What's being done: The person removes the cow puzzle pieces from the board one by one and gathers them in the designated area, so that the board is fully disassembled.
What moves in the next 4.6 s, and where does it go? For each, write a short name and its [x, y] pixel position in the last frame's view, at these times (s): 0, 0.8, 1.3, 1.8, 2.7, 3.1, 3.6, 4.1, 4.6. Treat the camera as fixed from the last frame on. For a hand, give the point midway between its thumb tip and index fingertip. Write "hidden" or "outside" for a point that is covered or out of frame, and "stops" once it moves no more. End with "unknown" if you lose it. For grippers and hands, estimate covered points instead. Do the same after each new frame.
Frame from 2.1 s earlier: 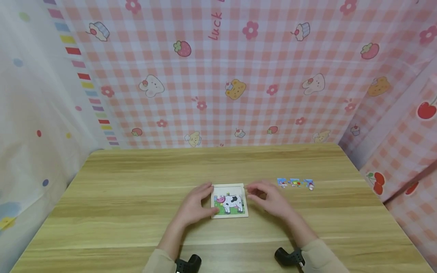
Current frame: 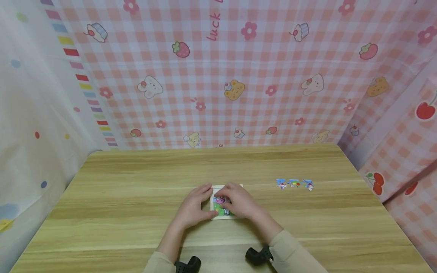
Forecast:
pink cow face puzzle piece: [219, 199] [219, 200] [219, 200] [219, 200] [226, 195] [247, 198] [277, 197] [284, 195] [285, 195]
right hand: [217, 198] [217, 197] [217, 197] [217, 196] [223, 192] [244, 193] [272, 192] [280, 189] [280, 189]

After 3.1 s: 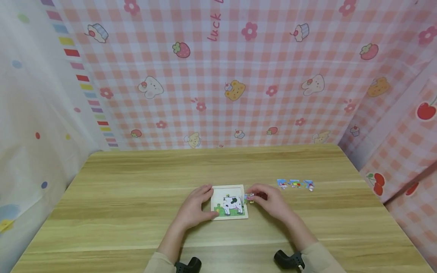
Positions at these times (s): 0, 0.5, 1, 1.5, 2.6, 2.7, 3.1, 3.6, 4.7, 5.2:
pink cow face puzzle piece: [248, 198] [277, 197] [285, 195] [285, 195] hidden hidden [287, 196] stops
right hand: [244, 194] [272, 192] [281, 190] [281, 190] [263, 195] [259, 196] [243, 199] [233, 200] [225, 200] [225, 200]

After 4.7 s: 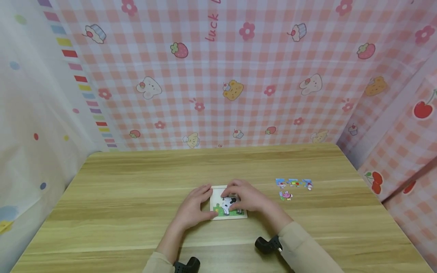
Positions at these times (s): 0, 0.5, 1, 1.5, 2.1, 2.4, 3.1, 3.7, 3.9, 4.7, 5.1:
white cow body puzzle piece: [227, 201] [227, 201] [227, 200] [226, 200] [226, 199] [228, 199] [250, 198] [280, 197] [289, 197] [299, 196] [299, 196]
right hand: [224, 200] [224, 200] [224, 199] [224, 197] [222, 195] [223, 194] [245, 191] [274, 188] [283, 188] [293, 189] [294, 188]

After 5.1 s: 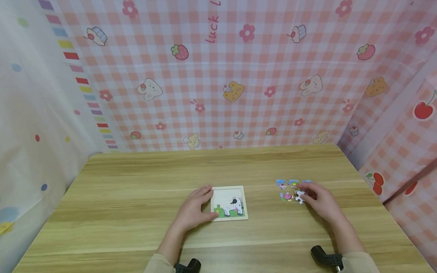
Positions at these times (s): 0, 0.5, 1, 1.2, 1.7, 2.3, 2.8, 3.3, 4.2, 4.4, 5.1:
right hand: [294, 189] [294, 190] [290, 188] [279, 190] [252, 196] [237, 199] [233, 200] stops

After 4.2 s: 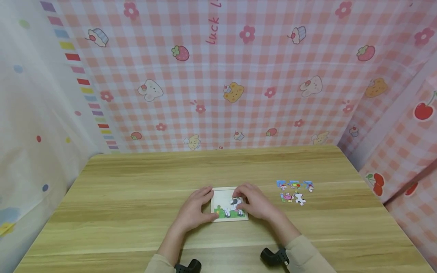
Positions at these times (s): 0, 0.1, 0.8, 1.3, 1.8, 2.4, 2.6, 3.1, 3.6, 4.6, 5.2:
black-spotted cow back puzzle piece: [236, 202] [236, 202] [236, 203] [237, 203] [239, 201] [254, 200] [262, 200] [285, 198] [301, 199] [314, 199] [314, 199]
right hand: [233, 199] [233, 199] [233, 199] [234, 199] [235, 197] [250, 195] [257, 195] [280, 193] [294, 193] [308, 193] [306, 193]

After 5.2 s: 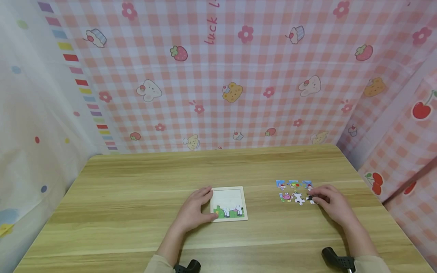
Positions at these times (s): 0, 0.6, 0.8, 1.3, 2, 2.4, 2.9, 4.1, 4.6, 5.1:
right hand: [306, 193] [303, 190] [294, 191] [268, 195] [233, 203] [221, 206] [217, 207] stops

